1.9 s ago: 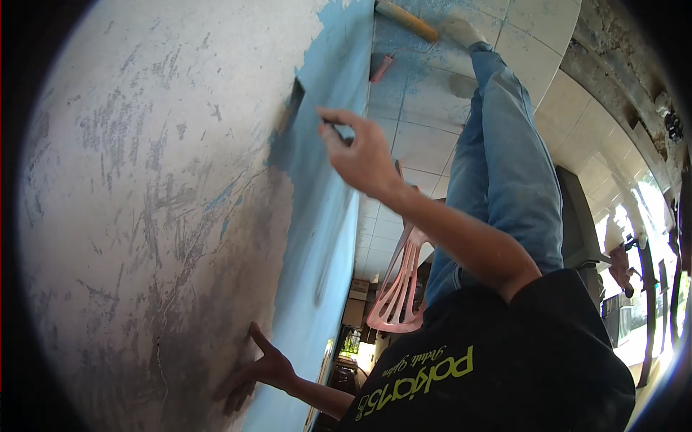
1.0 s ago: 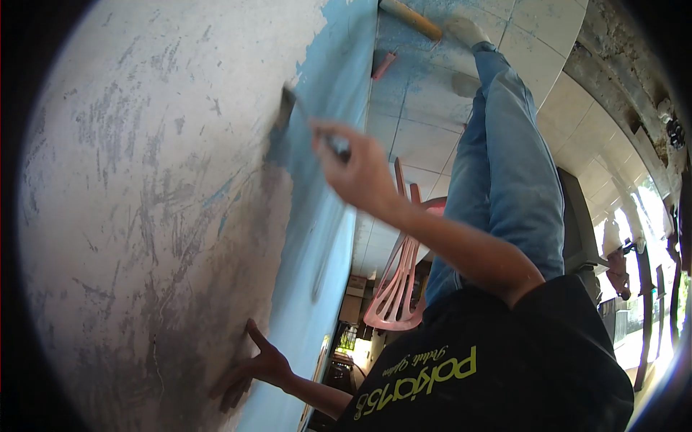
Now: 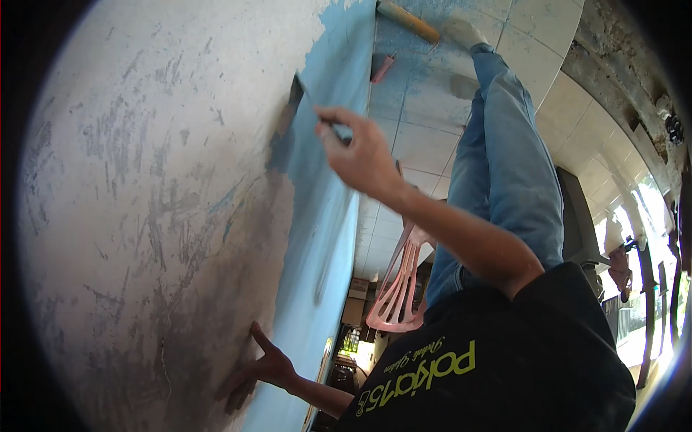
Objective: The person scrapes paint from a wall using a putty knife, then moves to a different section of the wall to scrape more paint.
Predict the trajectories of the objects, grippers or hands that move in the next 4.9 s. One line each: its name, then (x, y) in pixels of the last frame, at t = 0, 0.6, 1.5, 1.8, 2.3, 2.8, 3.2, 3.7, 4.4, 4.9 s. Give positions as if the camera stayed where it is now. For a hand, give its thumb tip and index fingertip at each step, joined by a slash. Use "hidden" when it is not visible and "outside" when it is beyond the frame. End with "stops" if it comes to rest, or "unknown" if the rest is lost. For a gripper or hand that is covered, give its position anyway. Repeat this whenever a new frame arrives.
metal putty knife with dark handle: (319, 112) (320, 126) (297, 196) (294, 198) (302, 167) (298, 181) (293, 183) (304, 152) (287, 197) (304, 155)
left hand: (254, 324)/(224, 392) (253, 325)/(221, 377) (254, 325)/(224, 370) (253, 325)/(223, 372) (252, 326)/(221, 390) (255, 325)/(222, 382) (255, 325)/(221, 380) (253, 324)/(220, 390) (256, 324)/(220, 385) (254, 324)/(221, 383)
right hand: (323, 139)/(319, 123) (327, 145)/(324, 130) (304, 221)/(297, 193) (301, 214)/(294, 187) (302, 205)/(298, 176) (310, 194)/(301, 171) (303, 206)/(295, 181) (306, 195)/(299, 168) (300, 217)/(291, 191) (309, 181)/(303, 152)

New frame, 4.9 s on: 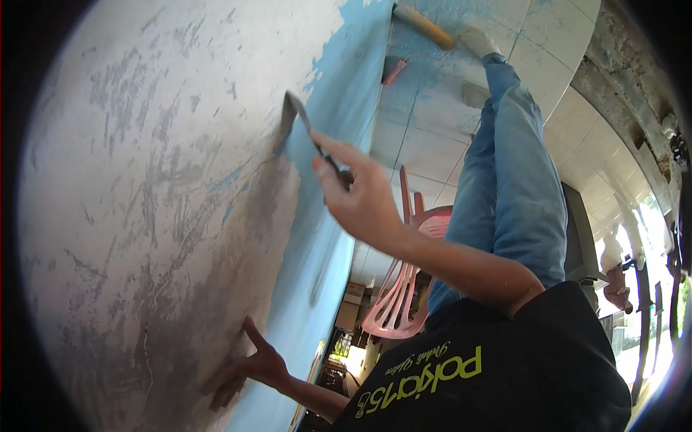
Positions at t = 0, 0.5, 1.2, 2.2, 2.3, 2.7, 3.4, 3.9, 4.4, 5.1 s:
metal putty knife with dark handle: (316, 144) (327, 137) (333, 112) (326, 120) (324, 127) (335, 110) (340, 90) (333, 107) (339, 93) (338, 102)
right hand: (320, 171)/(315, 142) (340, 157)/(337, 131) (339, 137)/(337, 119) (337, 137)/(332, 116) (334, 147)/(328, 127) (342, 128)/(337, 111) (342, 110)/(339, 91) (343, 118)/(338, 99) (345, 112)/(340, 97) (343, 121)/(338, 103)

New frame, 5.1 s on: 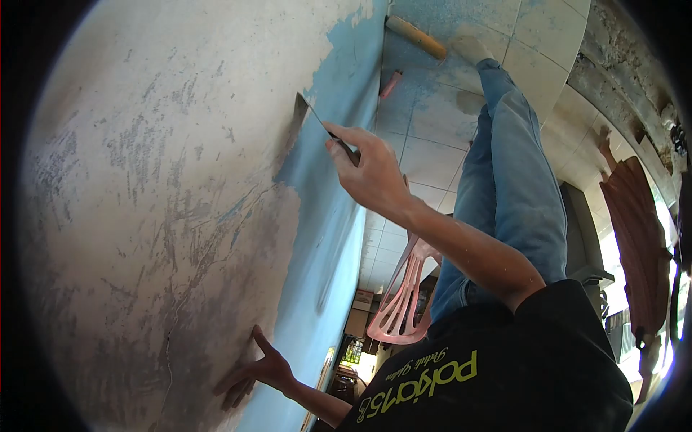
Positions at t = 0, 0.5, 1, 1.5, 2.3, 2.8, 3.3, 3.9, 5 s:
metal putty knife with dark handle: (327, 131) (375, 167) (635, 174) (635, 210) (436, 286) (348, 291) (308, 264) (287, 282) (291, 286)
left hand: (255, 328)/(221, 389) (261, 319)/(225, 361) (406, 246)/(380, 230) (432, 236)/(420, 225) (408, 259)/(410, 227) (353, 285)/(346, 265) (303, 269)/(312, 259) (289, 284)/(287, 279) (289, 287)/(292, 281)
right hand: (332, 149)/(328, 131) (387, 182)/(377, 160) (628, 188)/(629, 170) (623, 207)/(622, 204) (433, 302)/(404, 265) (407, 312)/(336, 297) unknown

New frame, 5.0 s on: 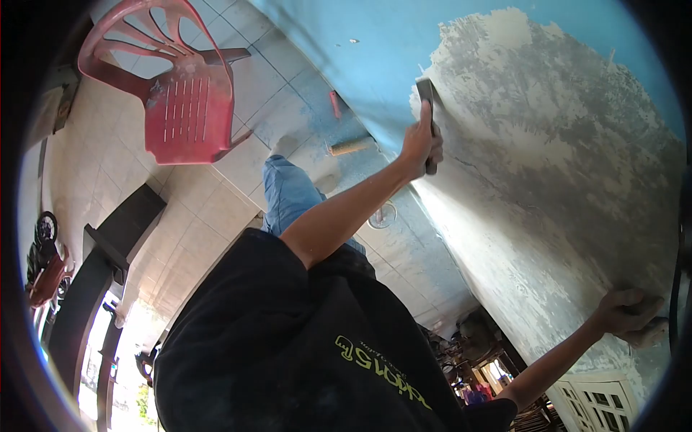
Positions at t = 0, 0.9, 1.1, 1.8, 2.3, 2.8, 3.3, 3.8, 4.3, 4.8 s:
metal putty knife with dark handle: (429, 124) (420, 104) (428, 121) (425, 111) (421, 104) (426, 120) (426, 112) (418, 107) (420, 112) (418, 114)
left hand: (423, 97)/(429, 130) (421, 86)/(422, 121) (425, 90)/(429, 126) (422, 81)/(426, 118) (422, 84)/(425, 121) (423, 92)/(425, 127) (424, 91)/(427, 126) (414, 78)/(420, 113) (419, 87)/(422, 121) (420, 90)/(420, 123)

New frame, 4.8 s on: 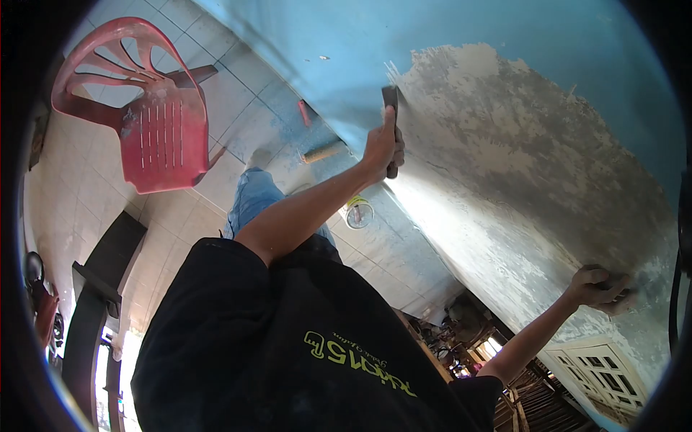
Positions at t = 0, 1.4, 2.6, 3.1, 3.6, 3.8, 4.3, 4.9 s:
metal putty knife with dark handle: (391, 130) (393, 113) (403, 119) (401, 119) (399, 118) (398, 115) (396, 107) (398, 117)
left hand: (392, 107)/(394, 137) (392, 92)/(393, 125) (406, 98)/(403, 132) (404, 99)/(402, 135) (399, 93)/(401, 128) unknown

